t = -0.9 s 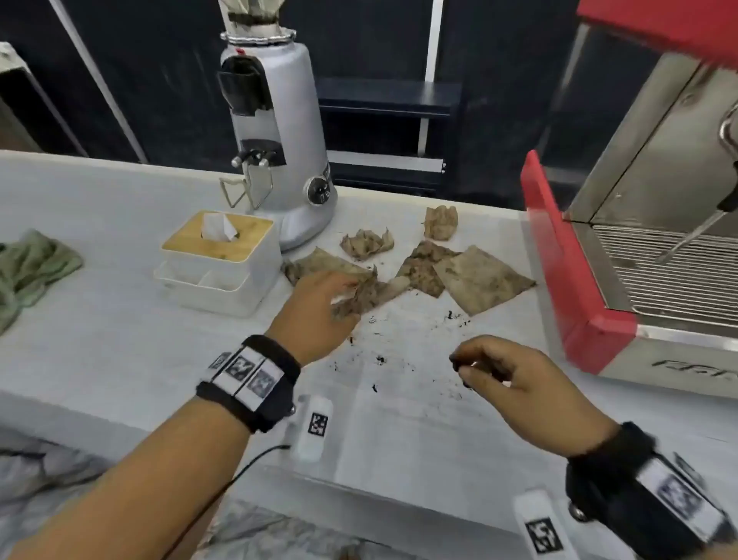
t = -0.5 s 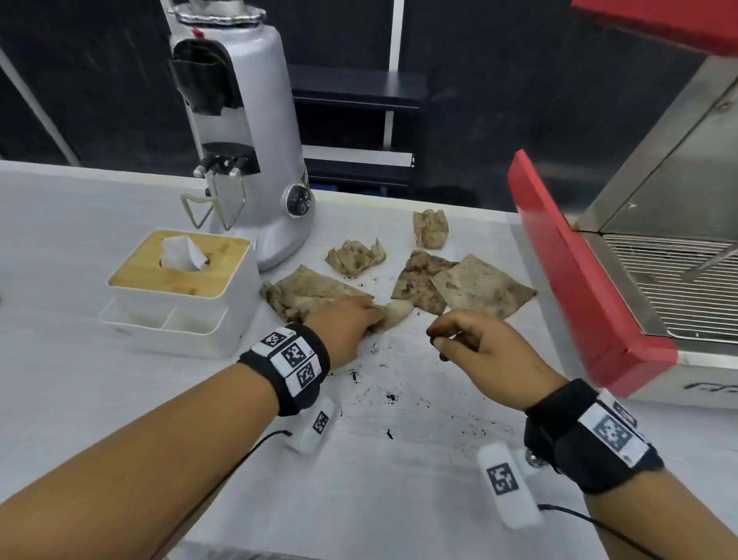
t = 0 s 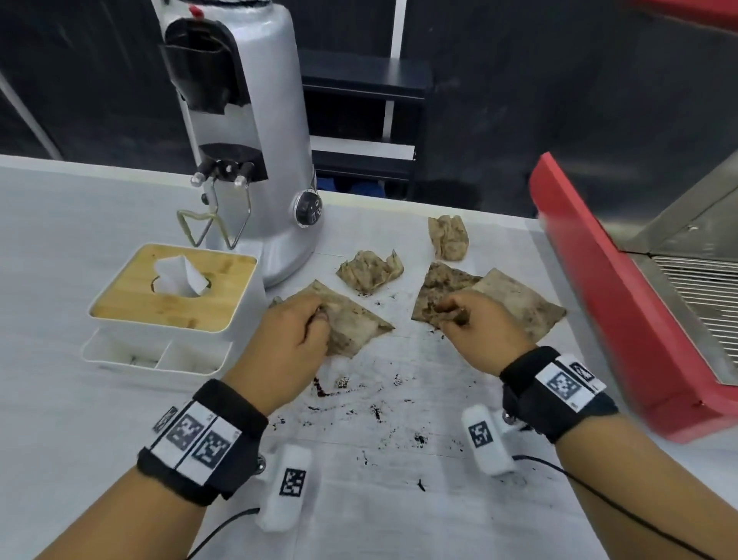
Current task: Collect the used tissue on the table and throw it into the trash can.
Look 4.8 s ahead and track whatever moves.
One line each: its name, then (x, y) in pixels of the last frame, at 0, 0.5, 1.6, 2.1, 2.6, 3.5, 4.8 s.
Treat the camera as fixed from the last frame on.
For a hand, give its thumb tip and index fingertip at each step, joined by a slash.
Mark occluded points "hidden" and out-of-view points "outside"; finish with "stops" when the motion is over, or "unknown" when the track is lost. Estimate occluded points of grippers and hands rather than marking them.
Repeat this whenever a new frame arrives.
crumpled brown used tissue: (369, 271) (369, 271) (371, 269) (387, 273) (363, 254) (344, 280) outside
dark stained used tissue: (441, 291) (422, 289) (517, 337) hidden hidden hidden hidden
large flat brown used tissue: (519, 303) (519, 303) (489, 310) (490, 307) (478, 319) hidden hidden
small wadded brown used tissue: (447, 237) (447, 237) (447, 237) (447, 237) (447, 237) (437, 232) outside
left hand: (321, 314)/(321, 336) (340, 312)/(335, 291) (331, 245)/(361, 240) (403, 280)/(382, 260) (367, 236)/(366, 241) (364, 238)/(356, 228) outside
right hand: (440, 319)/(433, 308) (431, 276)/(424, 281) (526, 297)/(527, 311) (489, 308)/(533, 280) (478, 306)/(493, 307) (435, 249)/(437, 232) outside

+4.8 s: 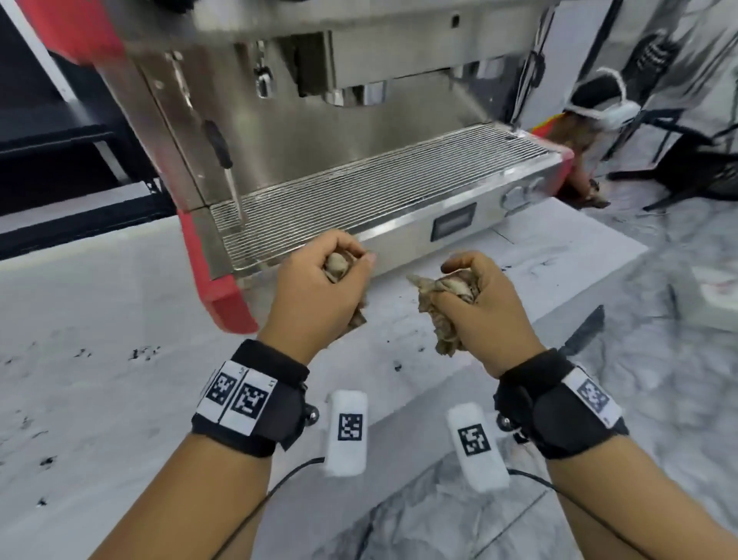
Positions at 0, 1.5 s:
crumpled brown used tissue: (343, 283) (670, 196)
small wadded brown used tissue: (447, 306) (692, 208)
left hand: (373, 255)/(367, 262) (678, 181)/(673, 180)
right hand: (431, 293)/(443, 276) (695, 209)/(696, 199)

